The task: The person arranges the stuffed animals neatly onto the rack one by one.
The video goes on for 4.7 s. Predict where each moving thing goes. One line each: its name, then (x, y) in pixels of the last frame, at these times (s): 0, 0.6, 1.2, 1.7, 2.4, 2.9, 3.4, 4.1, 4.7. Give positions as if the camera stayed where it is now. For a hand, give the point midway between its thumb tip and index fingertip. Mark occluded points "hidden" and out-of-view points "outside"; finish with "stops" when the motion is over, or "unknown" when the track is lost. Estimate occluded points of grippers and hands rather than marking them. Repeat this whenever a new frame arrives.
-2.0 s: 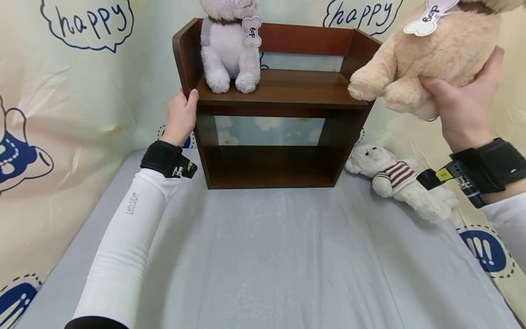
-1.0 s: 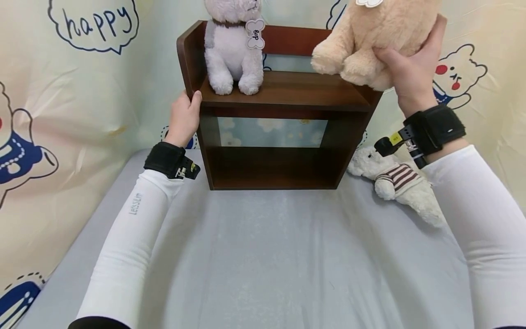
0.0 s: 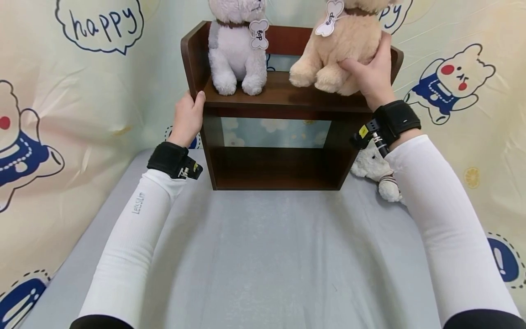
tan plush dog: (345, 44) (332, 49) (330, 51) (327, 50) (323, 48) stops
right hand: (348, 43) (336, 55) (333, 57) (336, 51) (332, 55) (332, 56) (329, 60) (329, 65) (325, 78)

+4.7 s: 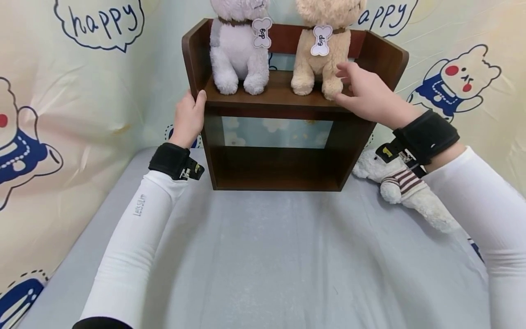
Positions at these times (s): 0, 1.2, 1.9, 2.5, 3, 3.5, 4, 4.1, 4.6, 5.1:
right hand: (328, 77) (325, 145) (349, 161) (374, 154) (391, 140) (399, 138) (402, 144) (402, 146) (400, 156) (397, 171)

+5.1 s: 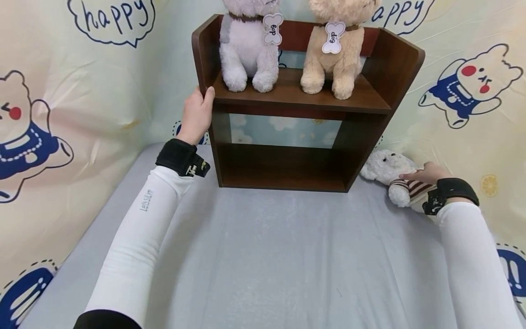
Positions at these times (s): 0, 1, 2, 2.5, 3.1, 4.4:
white teddy bear in striped shirt: (416, 186) (410, 185) (405, 188) (404, 189) (414, 186) (438, 160)
right hand: (408, 174) (407, 183) (405, 186) (405, 189) (414, 184) (441, 158)

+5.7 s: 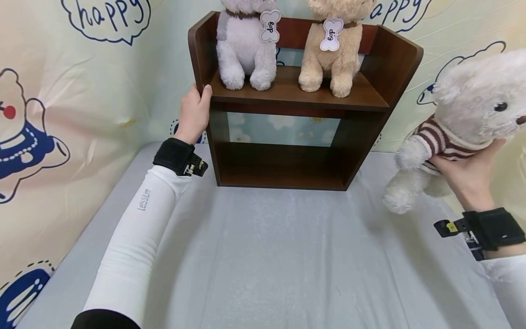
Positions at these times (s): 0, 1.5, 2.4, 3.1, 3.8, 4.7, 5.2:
white teddy bear in striped shirt: (450, 142) (385, 148) (348, 145) (316, 151) (289, 153) (283, 150) (281, 149)
right hand: (451, 136) (380, 143) (343, 140) (309, 146) (284, 149) (274, 142) (274, 142)

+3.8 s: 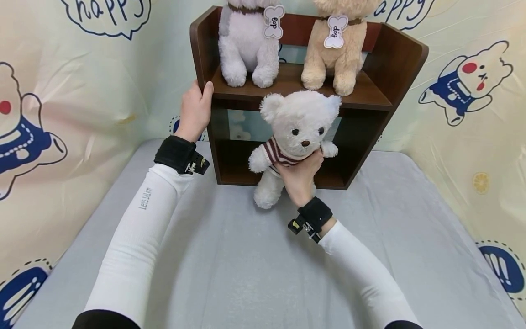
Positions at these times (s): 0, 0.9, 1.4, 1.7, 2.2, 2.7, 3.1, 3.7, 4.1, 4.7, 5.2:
white teddy bear in striped shirt: (291, 152) (285, 149) (282, 147) (282, 142) (283, 137) stops
right hand: (286, 147) (275, 140) (276, 140) (278, 137) (280, 129) (282, 127) (283, 129) (279, 134) stops

